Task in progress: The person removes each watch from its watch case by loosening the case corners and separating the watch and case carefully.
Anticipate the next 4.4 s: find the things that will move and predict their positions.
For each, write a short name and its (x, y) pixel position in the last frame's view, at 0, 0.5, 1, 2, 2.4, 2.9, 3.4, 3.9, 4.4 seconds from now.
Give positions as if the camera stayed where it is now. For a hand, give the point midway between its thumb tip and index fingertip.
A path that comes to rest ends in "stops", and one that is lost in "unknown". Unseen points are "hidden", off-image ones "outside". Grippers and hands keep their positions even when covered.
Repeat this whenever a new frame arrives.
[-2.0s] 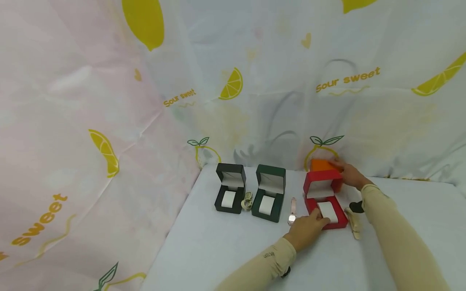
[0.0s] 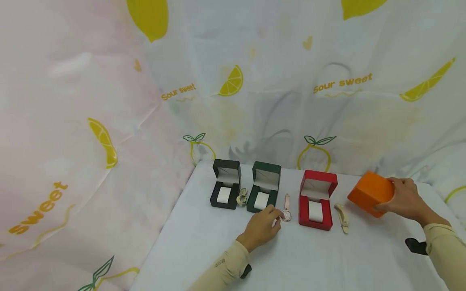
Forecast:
orange watch box: (372, 194) (273, 212) (207, 233) (202, 236) (203, 235) (208, 227) stops
left hand: (278, 220) (239, 224) (199, 236) (194, 238) (194, 242) (194, 237) (194, 234) (198, 234) (202, 236)
right hand: (376, 193) (275, 211) (207, 234) (202, 233) (202, 224) (210, 207) (212, 202) (214, 208) (216, 208)

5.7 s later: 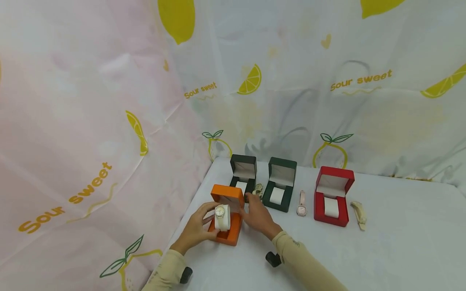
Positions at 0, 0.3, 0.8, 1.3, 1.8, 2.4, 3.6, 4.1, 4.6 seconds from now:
cream strap watch: (220, 215) (223, 218) (227, 222) (232, 223) (235, 224) (245, 226) (249, 226) stops
white watch cushion: (223, 217) (225, 221) (228, 226) (232, 226) (231, 228) (230, 229) (223, 221) stops
left hand: (215, 219) (217, 221) (221, 223) (224, 226) (225, 228) (225, 227) (217, 222) stops
right hand: (238, 202) (228, 217) (217, 223) (222, 228) (227, 232) (233, 230) (245, 220) (246, 218) (248, 218)

